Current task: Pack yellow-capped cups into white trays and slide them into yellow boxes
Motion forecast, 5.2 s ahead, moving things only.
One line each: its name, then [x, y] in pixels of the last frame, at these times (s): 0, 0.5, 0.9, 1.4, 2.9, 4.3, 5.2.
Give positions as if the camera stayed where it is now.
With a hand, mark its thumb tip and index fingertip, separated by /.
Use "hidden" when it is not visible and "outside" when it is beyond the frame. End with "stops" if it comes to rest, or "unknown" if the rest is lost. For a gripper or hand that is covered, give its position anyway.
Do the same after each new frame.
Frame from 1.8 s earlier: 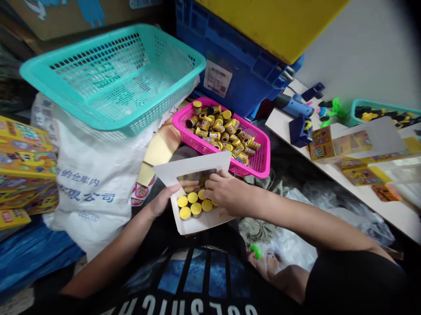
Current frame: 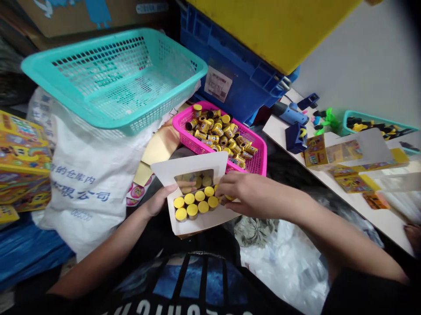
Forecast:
yellow-capped cup: hidden hidden [234, 146] [189, 226] [181, 229] [182, 226] [183, 226]
right hand: [228, 205]/[221, 201] [236, 156]/[232, 156] [235, 150]/[231, 142] [190, 224]/[179, 226] [223, 187]/[217, 183] [219, 223]/[199, 214] [249, 157]/[242, 146]

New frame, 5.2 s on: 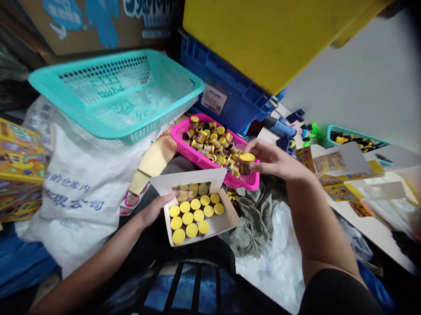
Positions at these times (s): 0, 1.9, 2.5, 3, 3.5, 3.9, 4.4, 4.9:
yellow-capped cup: [214, 199] [212, 205] [214, 207] [216, 208] [216, 202] stops
yellow-capped cup: [218, 208] hidden hidden [218, 219] [218, 214] stops
yellow-capped cup: [203, 227] [198, 234] [200, 235] [200, 235] [200, 230] stops
yellow-capped cup: [247, 159] [213, 232] [215, 233] [210, 233] [211, 227] stops
yellow-capped cup: hidden hidden hidden hidden [245, 159] [223, 221] [221, 230] [223, 229]
right hand: [242, 168]/[235, 157] [217, 235]/[219, 231] [217, 234]/[212, 231] [245, 162]/[248, 170] [248, 165]/[241, 158] [227, 229]/[221, 221] [240, 178]/[243, 183] [234, 157]/[232, 149]

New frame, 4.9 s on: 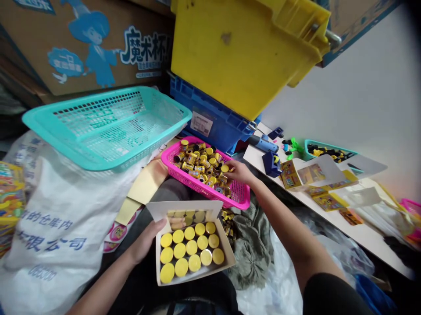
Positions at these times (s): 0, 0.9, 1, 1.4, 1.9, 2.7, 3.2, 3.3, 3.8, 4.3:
yellow-capped cup: [225, 169] [163, 237] [163, 236] [163, 235] [164, 234] [162, 237] [163, 237] [163, 237] [163, 234] hidden
yellow-capped cup: hidden hidden hidden hidden [230, 169] [185, 239] [178, 232] [179, 232] [177, 230] hidden
left hand: [168, 217]/[184, 222] [165, 220]/[179, 224] [165, 220]/[180, 223] [168, 232]/[182, 222] [169, 227]/[182, 219] [169, 232]/[182, 223] [173, 227]/[183, 222] stops
right hand: [225, 176]/[222, 168] [165, 247]/[165, 226] [164, 252]/[163, 230] [234, 171]/[233, 173] [227, 173]/[227, 167] [178, 251]/[180, 235] [176, 245]/[181, 227] [179, 242]/[182, 228] [231, 184]/[231, 191] [225, 184]/[223, 172]

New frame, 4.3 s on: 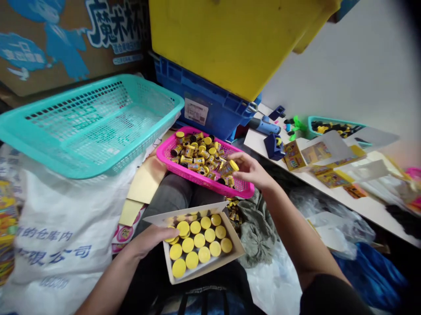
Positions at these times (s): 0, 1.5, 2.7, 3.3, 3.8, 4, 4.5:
yellow-capped cup: [230, 167] [193, 222] stops
yellow-capped cup: hidden hidden [232, 230] [205, 217] stops
right hand: [226, 174]/[223, 161] [235, 178]/[236, 187] [229, 241]/[228, 218] [209, 225]/[210, 219] [233, 163]/[230, 162] [229, 172]/[227, 164] [241, 173]/[238, 169]

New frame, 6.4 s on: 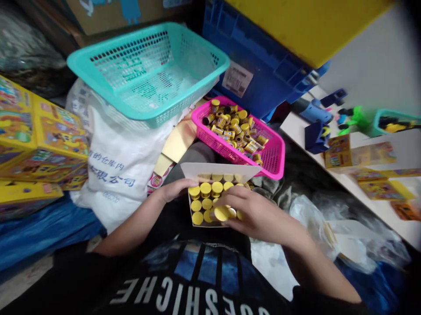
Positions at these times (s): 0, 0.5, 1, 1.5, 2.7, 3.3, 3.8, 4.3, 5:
yellow-capped cup: [223, 213] [193, 209] [197, 204] stops
yellow-capped cup: hidden hidden [251, 142] [214, 205] [209, 202] [207, 204] stops
yellow-capped cup: hidden hidden hidden hidden [301, 184] [219, 204] stops
yellow-capped cup: hidden hidden hidden hidden hidden hidden hidden [250, 141] [230, 203]
left hand: [199, 187]/[214, 185] [200, 193]/[210, 183] [199, 215]/[185, 177] [198, 197]/[197, 180] [203, 189]/[213, 182] [200, 189]/[212, 186] stops
right hand: [225, 221]/[217, 210] [256, 166]/[256, 172] [249, 151]/[251, 147] [216, 212]/[212, 201] [290, 190]/[282, 176] [258, 220]/[252, 211] [249, 153]/[250, 150] [253, 146]/[251, 141] [268, 196]/[260, 186]

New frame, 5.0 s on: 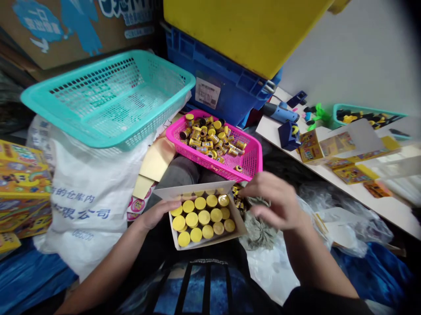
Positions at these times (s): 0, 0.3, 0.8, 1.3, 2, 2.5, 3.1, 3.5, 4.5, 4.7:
yellow-capped cup: hidden hidden [236, 150] [231, 212] [229, 212] stops
yellow-capped cup: hidden hidden hidden hidden [228, 157] [192, 243] [178, 239] [182, 238] stops
right hand: [242, 205]/[236, 194] [231, 158]/[222, 155] [239, 155]/[229, 147] [231, 220]/[227, 207] [228, 161]/[226, 152] [197, 248]/[178, 247] [198, 245]/[172, 243] [224, 158]/[217, 158] [307, 173]/[302, 164] [301, 178]/[292, 170]

